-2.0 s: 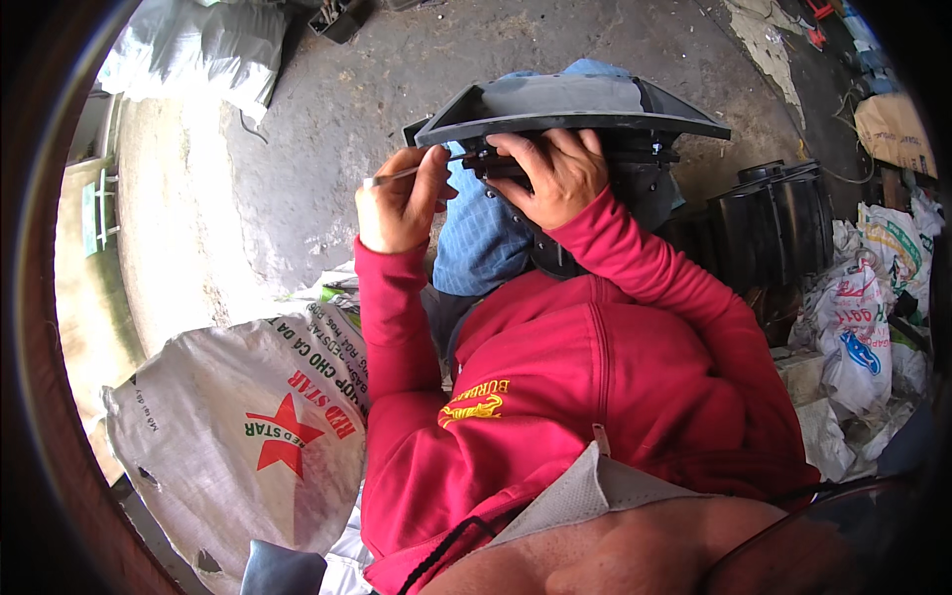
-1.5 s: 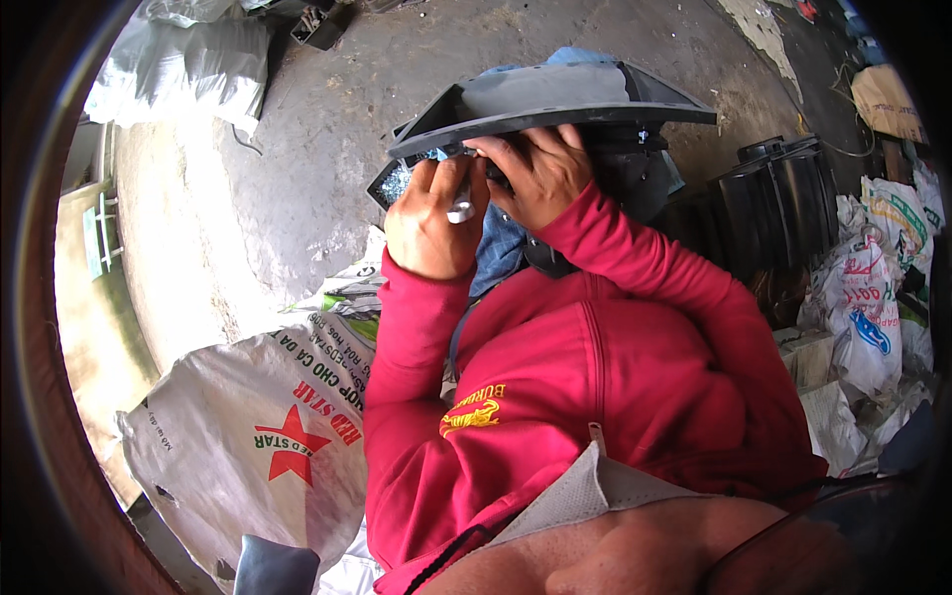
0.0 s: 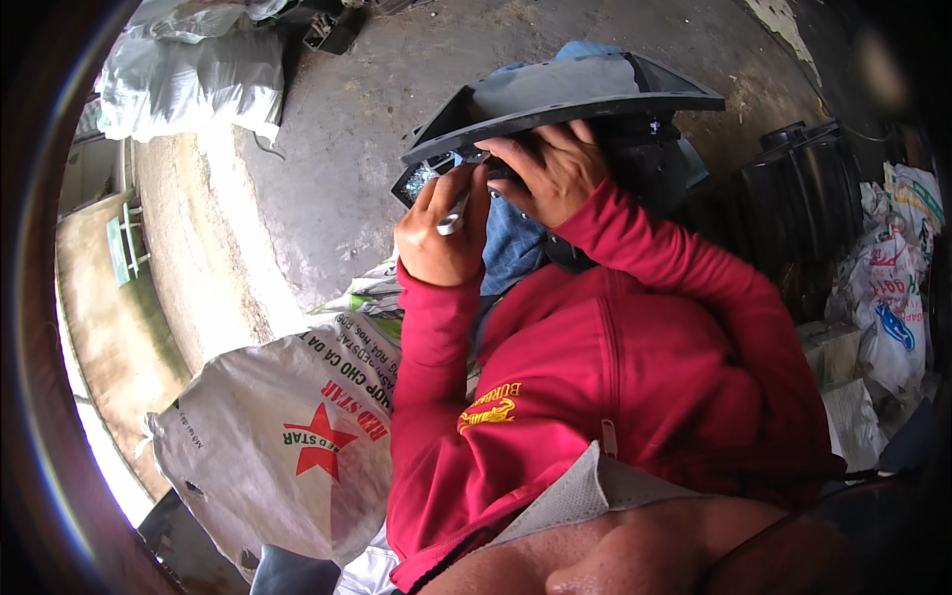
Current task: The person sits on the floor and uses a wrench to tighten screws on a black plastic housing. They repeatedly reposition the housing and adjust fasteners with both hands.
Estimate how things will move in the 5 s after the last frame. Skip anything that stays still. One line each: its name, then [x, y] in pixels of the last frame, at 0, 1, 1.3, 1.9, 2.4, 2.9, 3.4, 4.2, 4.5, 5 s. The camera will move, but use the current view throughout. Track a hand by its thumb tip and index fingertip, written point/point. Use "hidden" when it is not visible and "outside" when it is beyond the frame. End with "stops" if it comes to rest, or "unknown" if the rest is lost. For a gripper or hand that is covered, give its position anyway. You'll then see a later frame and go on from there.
silver combination wrench: [463, 199] [464, 199] [405, 203] [438, 204] [447, 212] [429, 182] [449, 200] [419, 216] [428, 226] [457, 209]
left hand: [475, 175]/[470, 167] [481, 166]/[473, 160] [407, 186]/[434, 176] [462, 170]/[475, 165] [468, 182]/[470, 170] [413, 176]/[443, 169] [477, 170]/[480, 162] [449, 179]/[456, 174] [453, 185]/[460, 178] [482, 177]/[481, 165]
right hand: [501, 182]/[478, 138] [507, 183]/[485, 139] [507, 182]/[485, 139] [510, 182]/[489, 138] [503, 179]/[490, 138] [507, 175]/[493, 140] stops

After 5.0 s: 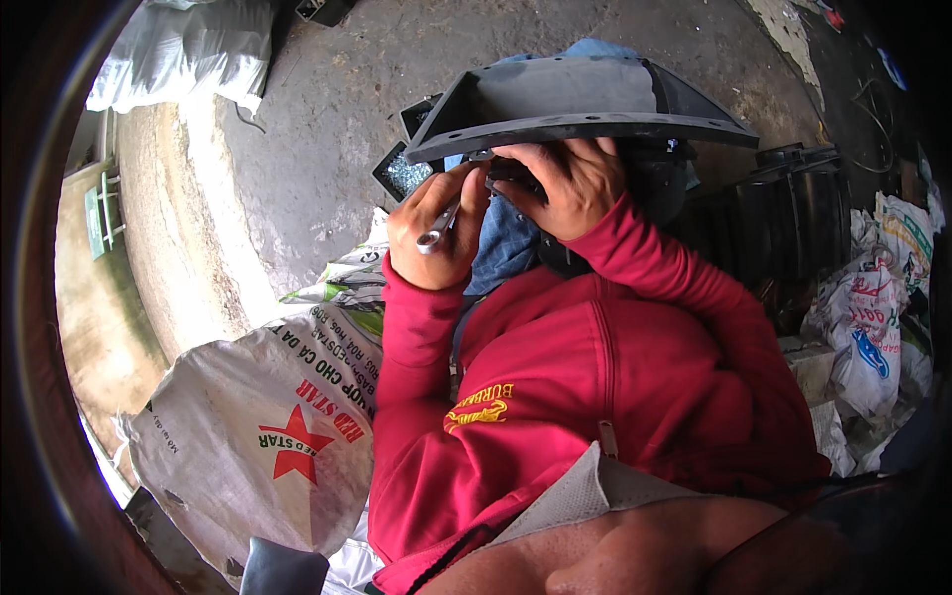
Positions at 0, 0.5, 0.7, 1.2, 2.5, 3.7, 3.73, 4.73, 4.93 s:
black plastic housing: [585, 134] [581, 136] [586, 131] [584, 130] [592, 131] [565, 139] [566, 136] [560, 129] [559, 131]
silver combination wrench: [449, 213] [422, 168] [376, 195] [419, 191] [313, 162] [455, 293] [458, 287] [425, 290] [437, 298]
silver combination wrench: hidden hidden hidden hidden [351, 120] [477, 244] [478, 240] [454, 234] [462, 240]
left hand: [479, 179]/[478, 166] [403, 162]/[434, 156] [360, 184]/[403, 176] [456, 159]/[475, 159] [308, 148]/[325, 126] [484, 272]/[492, 251] [485, 270]/[496, 247] [446, 264]/[461, 234] [450, 272]/[472, 242]
right hand: [501, 180]/[499, 144] [499, 180]/[495, 150] [515, 178]/[509, 148] [516, 178]/[511, 148] [512, 179]/[517, 146] [492, 195]/[468, 168] [491, 194]/[468, 166] [477, 195]/[466, 164] [478, 194]/[466, 165]

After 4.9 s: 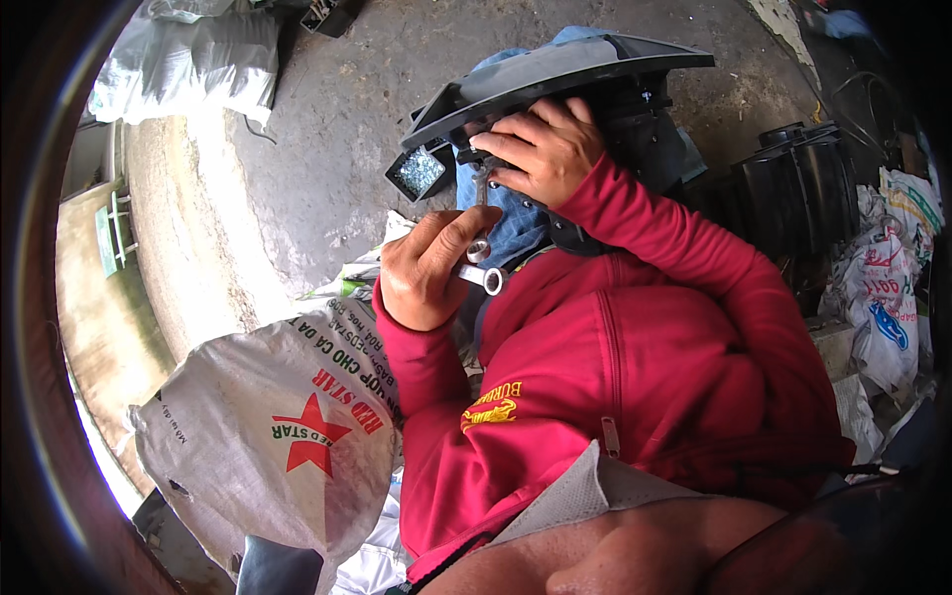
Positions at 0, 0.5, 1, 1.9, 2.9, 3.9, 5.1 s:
silver combination wrench: [457, 269] [539, 223] [379, 225] [420, 191] [427, 178] [424, 170] [426, 169]
silver combination wrench: [480, 210] [531, 185] [532, 181] [530, 181] [532, 182] [530, 178] [523, 183]
left hand: [469, 245]/[490, 208] [530, 216]/[551, 171] [398, 199]/[400, 201] [419, 182]/[435, 167] [386, 182]/[424, 171] [398, 165]/[432, 159] [379, 171]/[418, 162]
right hand: [493, 174]/[480, 143] [492, 166]/[478, 140] [485, 170]/[486, 136] [485, 171]/[492, 138] [487, 164]/[498, 139] [488, 154]/[502, 129] [497, 147]/[494, 125]

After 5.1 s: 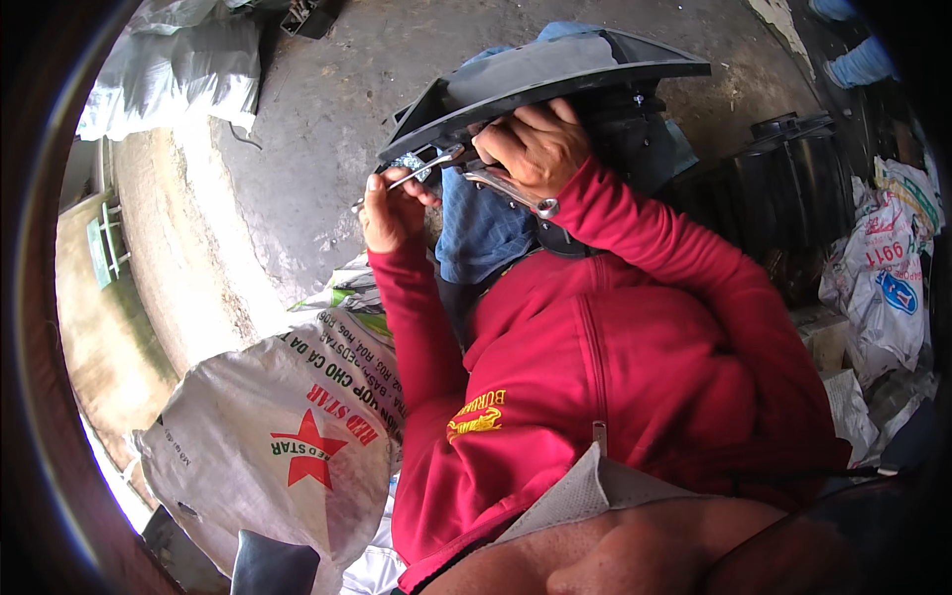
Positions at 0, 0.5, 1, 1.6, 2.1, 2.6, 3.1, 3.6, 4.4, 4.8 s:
silver combination wrench: [409, 177] [402, 191] [445, 193] [407, 175] [462, 193] [368, 199] [409, 178] [414, 191] [405, 173] [435, 190]
left hand: [362, 181]/[401, 170] [374, 188]/[405, 173] [467, 170]/[456, 160] [357, 180]/[393, 172] [473, 168]/[467, 157] [343, 201]/[384, 180] [409, 164]/[430, 162] [404, 184]/[419, 173] [351, 181]/[388, 167] [450, 167]/[444, 162]
right hand: [480, 153]/[476, 131] [482, 152]/[485, 134] [485, 152]/[486, 137] [482, 154]/[484, 141] [486, 152]/[479, 129] [480, 151]/[490, 134] [486, 152]/[485, 129] [475, 150]/[498, 140] [478, 158]/[481, 142] [480, 155]/[484, 135]

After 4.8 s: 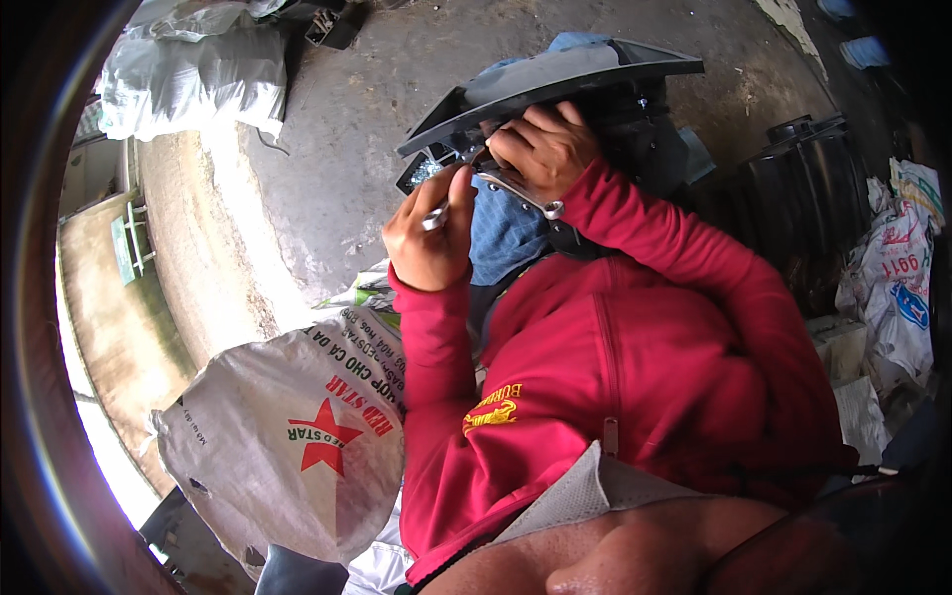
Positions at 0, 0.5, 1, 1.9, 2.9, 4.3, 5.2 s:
silver combination wrench: [451, 193] [418, 172] [478, 175] [414, 187] [439, 189] [428, 181] [405, 179]
left hand: [464, 172]/[459, 168] [373, 182]/[410, 171] [476, 153]/[473, 155] [420, 166]/[442, 162] [454, 169]/[449, 166] [408, 169]/[446, 161] [370, 175]/[410, 170]

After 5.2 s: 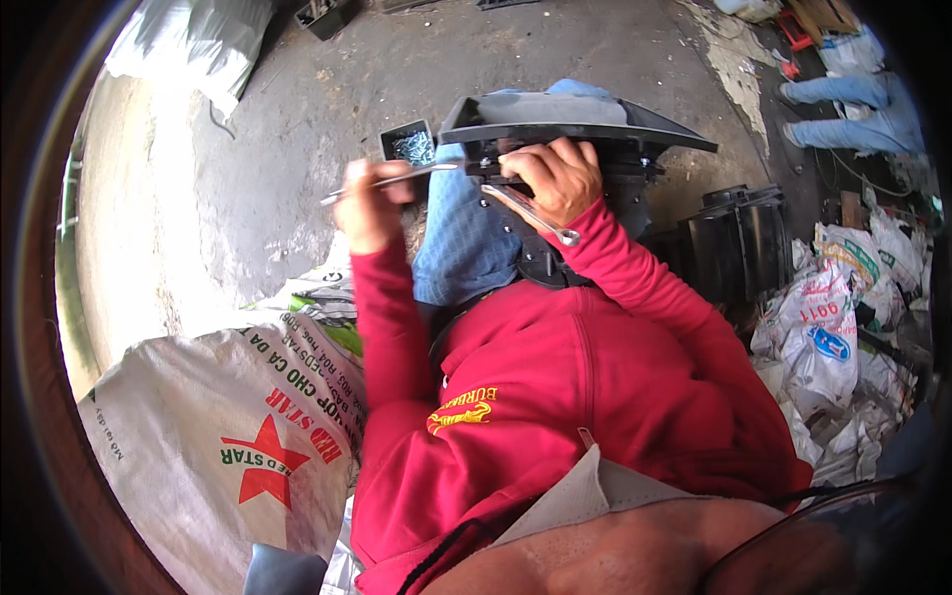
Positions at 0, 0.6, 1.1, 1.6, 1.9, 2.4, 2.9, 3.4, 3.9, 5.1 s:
black plastic housing: [574, 150] [578, 155] [564, 157] [568, 162] [566, 155] [577, 153] [580, 150] [586, 151] [588, 156] [589, 162]
silver combination wrench: [390, 180] [517, 262] [624, 260] [566, 256] [583, 200] [598, 201] [592, 190] [593, 188] [575, 189] [582, 206]
silver combination wrench: [530, 213] [576, 249] [667, 252] [610, 254] [577, 256] stops
left hand: [355, 166]/[395, 172] [559, 244]/[577, 221] [641, 259]/[664, 235] [566, 249]/[577, 235] [594, 192]/[613, 154] [611, 188]/[627, 156] [597, 187]/[616, 155] [588, 176]/[615, 149] [592, 181]/[607, 161] [614, 185]/[620, 168]
right hand: [494, 187]/[512, 174] [529, 218]/[532, 202] [603, 242]/[606, 231] [619, 189]/[638, 158] [619, 184]/[634, 156] [611, 176]/[654, 110] [612, 178]/[652, 112] [610, 175]/[649, 110] [610, 178]/[650, 113] [606, 186]/[646, 120]

